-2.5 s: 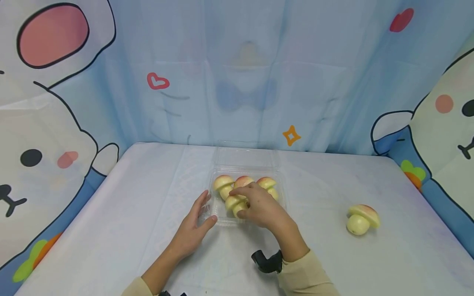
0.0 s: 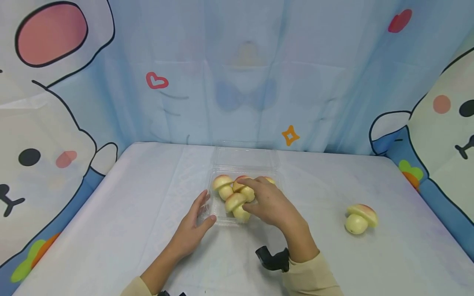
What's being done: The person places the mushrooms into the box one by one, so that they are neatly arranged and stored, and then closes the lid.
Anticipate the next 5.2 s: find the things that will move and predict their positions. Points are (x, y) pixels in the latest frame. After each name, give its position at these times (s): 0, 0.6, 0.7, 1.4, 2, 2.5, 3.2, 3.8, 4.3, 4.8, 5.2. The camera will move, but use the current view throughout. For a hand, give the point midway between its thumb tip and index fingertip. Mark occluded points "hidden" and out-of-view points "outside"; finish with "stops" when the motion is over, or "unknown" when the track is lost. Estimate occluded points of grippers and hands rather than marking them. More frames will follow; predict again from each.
yellow toy mushroom with pink cap: (360, 219) (360, 219) (360, 219) (360, 219) (360, 219) (360, 219) (348, 213) (344, 210) (345, 200) (343, 195) (339, 190)
right hand: (255, 193) (273, 182) (279, 180) (313, 175) (351, 180) (370, 194) (362, 203) (354, 199) (355, 191) (353, 185) (346, 181)

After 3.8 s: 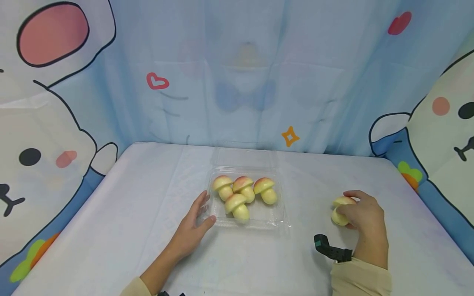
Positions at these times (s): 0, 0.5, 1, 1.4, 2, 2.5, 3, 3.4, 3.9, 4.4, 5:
yellow toy mushroom with pink cap: (344, 211) (344, 201) (343, 196) (338, 190) (322, 188) (307, 187) (288, 188) (278, 190) (265, 196) (261, 202) (258, 206)
right hand: (354, 200) (355, 192) (352, 187) (346, 182) (328, 180) (314, 179) (296, 181) (288, 183) (276, 191) (271, 197) (268, 201)

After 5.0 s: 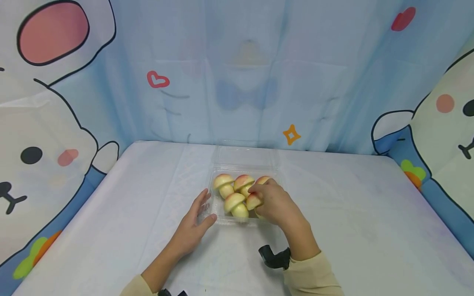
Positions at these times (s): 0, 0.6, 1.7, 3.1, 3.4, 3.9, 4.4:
right hand: (268, 200) (269, 200) (267, 198) (288, 158) (294, 160) (291, 165) (288, 164)

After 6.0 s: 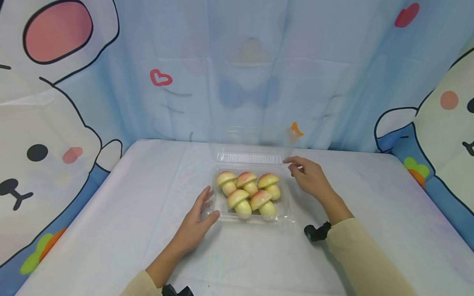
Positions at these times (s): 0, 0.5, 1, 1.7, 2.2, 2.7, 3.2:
right hand: (299, 163) (302, 163) (303, 168) (301, 183) (303, 195) (302, 200) (301, 200)

